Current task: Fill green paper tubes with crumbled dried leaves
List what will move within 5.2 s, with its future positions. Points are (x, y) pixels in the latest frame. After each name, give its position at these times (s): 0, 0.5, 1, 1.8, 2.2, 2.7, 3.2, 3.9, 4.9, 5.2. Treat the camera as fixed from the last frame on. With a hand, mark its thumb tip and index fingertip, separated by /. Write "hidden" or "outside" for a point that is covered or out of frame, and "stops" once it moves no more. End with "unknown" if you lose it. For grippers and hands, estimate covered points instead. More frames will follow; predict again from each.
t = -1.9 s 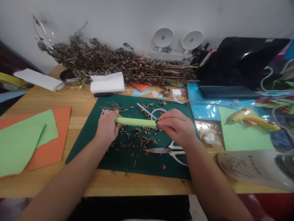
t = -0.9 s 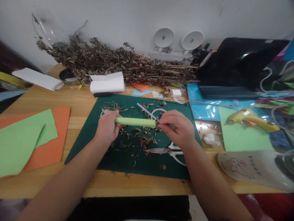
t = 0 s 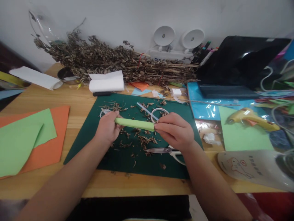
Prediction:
green paper tube: (133, 123) (134, 122) (134, 123) (133, 121) (134, 122) (134, 123) (134, 124) (133, 124) (136, 119) (137, 114)
right hand: (158, 130)/(154, 129) (160, 125)/(161, 126) (159, 125)/(161, 126) (155, 129)/(155, 123) (161, 124)/(157, 124) (160, 124)/(160, 124) (158, 129)/(160, 130) (159, 127)/(157, 128) (157, 123)/(157, 117) (161, 120)/(165, 104)

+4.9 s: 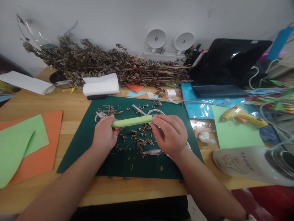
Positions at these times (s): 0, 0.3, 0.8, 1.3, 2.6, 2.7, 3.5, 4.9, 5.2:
green paper tube: (131, 122) (132, 117) (138, 116) (138, 120) (137, 126) (137, 126) (136, 128) (136, 123) (135, 121)
left hand: (114, 115)/(112, 121) (113, 113)/(112, 118) (123, 122)/(124, 119) (129, 128)/(129, 124) (127, 126)/(129, 125) (127, 126)/(129, 124) (125, 126)/(129, 123) (129, 126)/(128, 126) (129, 126)/(126, 125)
right hand: (152, 126)/(151, 120) (156, 122)/(159, 106) (166, 114)/(169, 106) (162, 116)/(165, 106) (161, 136)/(161, 132) (161, 137)/(160, 133) (159, 133)/(161, 132) (160, 124)/(160, 126) (159, 129)/(157, 120)

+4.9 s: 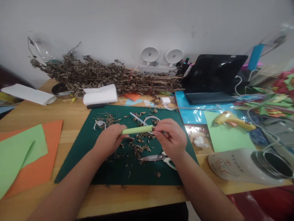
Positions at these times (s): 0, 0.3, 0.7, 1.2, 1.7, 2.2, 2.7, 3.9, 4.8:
green paper tube: (133, 130) (132, 128) (135, 131) (135, 134) (137, 138) (137, 140) (137, 141) (137, 143) (99, 118)
left hand: (126, 133)/(126, 133) (126, 133)/(124, 132) (129, 135)/(124, 137) (130, 137)/(125, 139) (134, 145)/(131, 146) (134, 147)/(132, 147) (134, 147)/(132, 147) (136, 155)/(133, 149) (104, 119)/(107, 132)
right hand: (154, 130)/(154, 132) (153, 135)/(151, 127) (155, 128)/(157, 129) (156, 132)/(156, 132) (159, 140)/(156, 136) (156, 141)/(160, 138) (154, 140)/(157, 140) (156, 145)/(157, 143) (144, 137)/(146, 124)

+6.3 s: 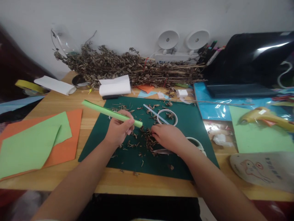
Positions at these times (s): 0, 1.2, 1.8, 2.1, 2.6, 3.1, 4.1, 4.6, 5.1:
green paper tube: (113, 114) (120, 111) (128, 113) (128, 120) (123, 115) (122, 120) (125, 161) (132, 156) (136, 157)
long translucent glue stick: (160, 118) (160, 118) (160, 118) (160, 118) (160, 118) (160, 118) (245, 139) (229, 145) (244, 142)
left hand: (134, 120)/(131, 119) (129, 114)/(131, 122) (134, 113)/(131, 106) (131, 111)/(137, 111) (130, 116)/(136, 114) (123, 105)/(127, 116) (140, 161)/(141, 156) stops
right hand: (154, 133)/(154, 135) (145, 146)/(143, 125) (149, 137)/(147, 137) (149, 131)/(147, 130) (154, 127)/(149, 124) (189, 146)/(186, 138) (166, 153)/(137, 149) (138, 173)/(127, 168) (149, 176)/(137, 172)

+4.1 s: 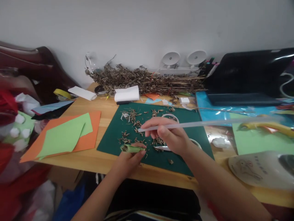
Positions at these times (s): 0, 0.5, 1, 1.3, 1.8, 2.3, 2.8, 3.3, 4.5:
green paper tube: (133, 149) (139, 147) (141, 143) (143, 149) (145, 150) stops
long translucent glue stick: (204, 123) (196, 128) (198, 123) (201, 87) (197, 120) (197, 125) (195, 133) (191, 147) (196, 149)
left hand: (145, 149)/(146, 147) (146, 152)/(147, 148) (145, 145)/(146, 144) (151, 151)/(147, 154) (153, 153)/(148, 154) (154, 152)/(151, 152) (157, 153)/(151, 151) (156, 151)/(151, 152) (153, 148)/(151, 150)
right hand: (157, 127)/(142, 128) (142, 137)/(136, 141) (147, 137)/(142, 141) (143, 141)/(146, 147) (144, 145)/(146, 149) (145, 146)/(147, 151) (148, 151)/(149, 153) (145, 151)/(147, 150) (142, 151)/(145, 153)

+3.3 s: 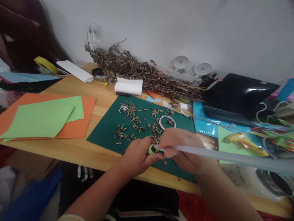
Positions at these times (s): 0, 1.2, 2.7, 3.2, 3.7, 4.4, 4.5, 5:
long translucent glue stick: (223, 157) (226, 159) (228, 128) (226, 140) (223, 147) (224, 151) (224, 151) (226, 150)
left hand: (163, 152)/(153, 151) (159, 148)/(153, 150) (162, 156)/(154, 151) stops
right hand: (166, 153)/(160, 151) (162, 153)/(157, 153) (163, 147)/(165, 149) (166, 150)/(165, 153) (167, 152)/(166, 158) (168, 149)/(163, 158) (165, 149)/(163, 157) (164, 151)/(163, 156)

